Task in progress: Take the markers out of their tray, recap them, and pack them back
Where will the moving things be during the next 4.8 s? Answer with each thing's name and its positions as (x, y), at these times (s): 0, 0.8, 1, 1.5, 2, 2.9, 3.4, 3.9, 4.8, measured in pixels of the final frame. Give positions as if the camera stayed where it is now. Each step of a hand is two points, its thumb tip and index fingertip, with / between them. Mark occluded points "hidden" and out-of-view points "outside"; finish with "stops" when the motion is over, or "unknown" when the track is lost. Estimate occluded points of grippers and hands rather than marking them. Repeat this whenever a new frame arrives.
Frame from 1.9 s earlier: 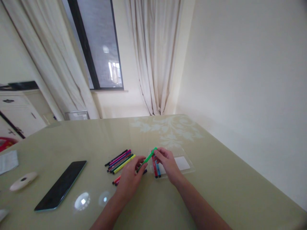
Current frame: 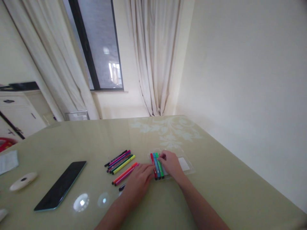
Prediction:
yellow marker: (124, 164) (147, 159) (149, 159) (163, 164) (162, 165) stops
orange marker: (125, 173) (125, 173) (125, 173) (125, 173) (125, 173) (125, 173) (125, 173) (133, 167) (150, 156)
left hand: (150, 172)/(154, 167) (146, 163)/(148, 163) (149, 165)/(149, 164) (158, 186)/(165, 175) (159, 185)/(166, 174) (120, 158)/(120, 158) (124, 159)/(124, 161) (134, 165)/(132, 168) (145, 162)/(145, 161)
right hand: (159, 158)/(160, 160) (151, 153)/(150, 158) (152, 153)/(152, 155) (161, 155)/(161, 157) (161, 158)/(161, 160) (161, 153)/(161, 156) (161, 153)/(161, 156) (161, 153)/(161, 156) (156, 151)/(154, 149)

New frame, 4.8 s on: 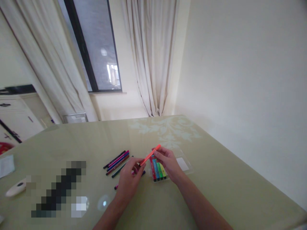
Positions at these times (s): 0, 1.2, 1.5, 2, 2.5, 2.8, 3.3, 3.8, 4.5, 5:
orange marker: (148, 157) (164, 162) (162, 166) stops
pink marker: (117, 187) (117, 187) (117, 187) (117, 187) (117, 187) (117, 187) (117, 187) (117, 187) (138, 169) (140, 174)
black marker: (115, 159) (115, 159) (115, 159) (115, 159) (115, 159) (119, 156) (129, 158) (135, 160) (127, 165) (127, 165)
magenta marker: (118, 160) (118, 160) (118, 160) (118, 160) (118, 160) (118, 160) (129, 159) (134, 163) stops
dark blue marker: (118, 163) (118, 163) (118, 163) (118, 163) (118, 163) (118, 163) (130, 162) (135, 166) (137, 163) (137, 163)
left hand: (144, 163)/(144, 162) (157, 185)/(164, 175) (159, 190)/(167, 175) (159, 191)/(168, 177) (117, 158)/(118, 157) (117, 159)/(116, 159) (126, 161)/(126, 163) (130, 164)/(130, 165) (137, 169)/(135, 172) (141, 174)/(137, 176)
right hand: (155, 151)/(153, 150) (163, 155)/(161, 154) (162, 158)/(161, 160) (163, 160)/(163, 162) (163, 155)/(162, 158) (162, 155)/(162, 158) (162, 155)/(162, 159) (161, 155)/(161, 159) (160, 155)/(160, 158) (153, 159)/(153, 163)

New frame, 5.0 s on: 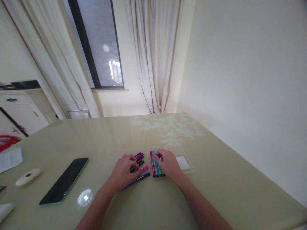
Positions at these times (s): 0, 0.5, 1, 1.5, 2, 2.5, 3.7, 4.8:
clear plastic marker case: (170, 162) (170, 162) (170, 162) (170, 162) (170, 162) (167, 163) (165, 162) (161, 162)
pink marker: (142, 169) (150, 155) (154, 152) (166, 159) (165, 161) (165, 163) (162, 162) (158, 162)
black marker: (137, 155) (137, 155) (137, 155) (137, 155) (137, 155) (137, 155) (130, 160) (153, 153)
left hand: (143, 169)/(139, 171) (149, 161)/(149, 159) (151, 163)/(152, 158) (161, 186)/(167, 171) (160, 181)/(167, 172) (158, 180)/(167, 172) (142, 163)/(145, 158) (150, 161)/(150, 157)
right hand: (155, 156)/(155, 159) (152, 150)/(151, 153) (156, 148)/(154, 148) (165, 152)/(164, 153) (163, 155)/(164, 156) (162, 154)/(161, 152) (162, 158)/(158, 156) (154, 149)/(154, 151)

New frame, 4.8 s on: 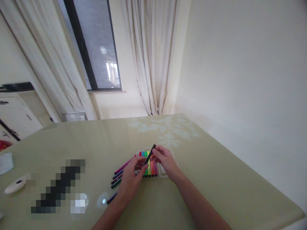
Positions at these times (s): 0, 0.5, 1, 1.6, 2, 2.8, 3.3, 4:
black marker: (150, 155) (155, 155) (158, 154) (160, 162) stops
magenta marker: (125, 165) (125, 165) (125, 165) (125, 165) (128, 160) (161, 153) (163, 163) (163, 162)
dark blue marker: (118, 174) (118, 174) (118, 174) (118, 174) (118, 174) (118, 174) (129, 160) (143, 156)
left hand: (147, 164)/(147, 159) (150, 166)/(151, 160) (150, 169)/(153, 162) (150, 172)/(153, 165) (121, 161)/(122, 164) (129, 160)/(131, 160) (124, 162)/(125, 165) (139, 158)/(141, 158)
right hand: (152, 151)/(151, 152) (156, 148)/(157, 149) (158, 147)/(159, 147) (160, 158)/(160, 158) (160, 156)/(161, 158) (161, 147)/(160, 148) (162, 156)/(163, 157) (163, 162)/(165, 162)

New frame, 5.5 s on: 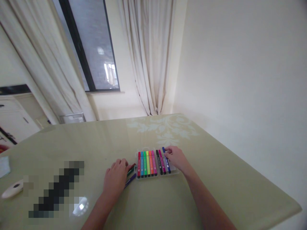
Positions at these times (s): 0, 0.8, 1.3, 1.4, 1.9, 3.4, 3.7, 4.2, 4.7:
brown marker: (131, 166) (128, 165) (128, 155) (132, 154) (142, 156) (167, 160) (167, 160) (167, 163) (167, 163)
dark green marker: (131, 171) (131, 171) (131, 171) (131, 171) (131, 171) (126, 156) (130, 150) (142, 156) (148, 157)
left hand: (129, 165)/(127, 168) (126, 167)/(125, 167) (128, 157)/(130, 156) (132, 155)/(133, 154) (143, 160)/(144, 153) (124, 160)/(125, 162) (129, 155)/(130, 155) (141, 157)/(143, 158) (148, 163)/(147, 160)
right hand: (166, 154)/(164, 153) (164, 155)/(164, 154) (165, 158)/(167, 160) (164, 158)/(167, 161) (158, 153)/(160, 157) (165, 153)/(167, 156) (166, 156)/(167, 157) (167, 159)/(168, 160) (148, 159)/(147, 160)

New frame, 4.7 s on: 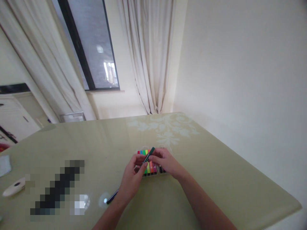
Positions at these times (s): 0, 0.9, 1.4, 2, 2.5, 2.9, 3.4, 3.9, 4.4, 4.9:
clear plastic marker case: (156, 162) (156, 162) (156, 162) (156, 162) (156, 162) (156, 162) (156, 162) (157, 162) (145, 157) (144, 158)
dark green marker: (149, 156) (171, 156) (170, 159) (171, 162) (171, 162) (171, 162) (171, 162) (171, 162) hidden hidden
dark purple marker: (112, 197) (127, 165) (128, 164) (135, 162) (144, 166) (161, 151) (172, 158) (173, 159) hidden hidden
left hand: (148, 162)/(147, 159) (125, 168)/(124, 169) (126, 167)/(125, 168) (136, 154)/(137, 154) (145, 158)/(144, 159) (142, 156)/(142, 156) (139, 162)/(136, 155) (139, 161)/(135, 156) (147, 163)/(141, 149) (143, 161)/(142, 156)
right hand: (148, 157)/(147, 158) (171, 149)/(170, 154) (171, 153)/(169, 154) (156, 151)/(154, 151) (146, 163)/(144, 161) (160, 150)/(156, 148) (172, 155)/(170, 155) (171, 156)/(173, 157) (152, 151)/(149, 147) (144, 161)/(137, 155)

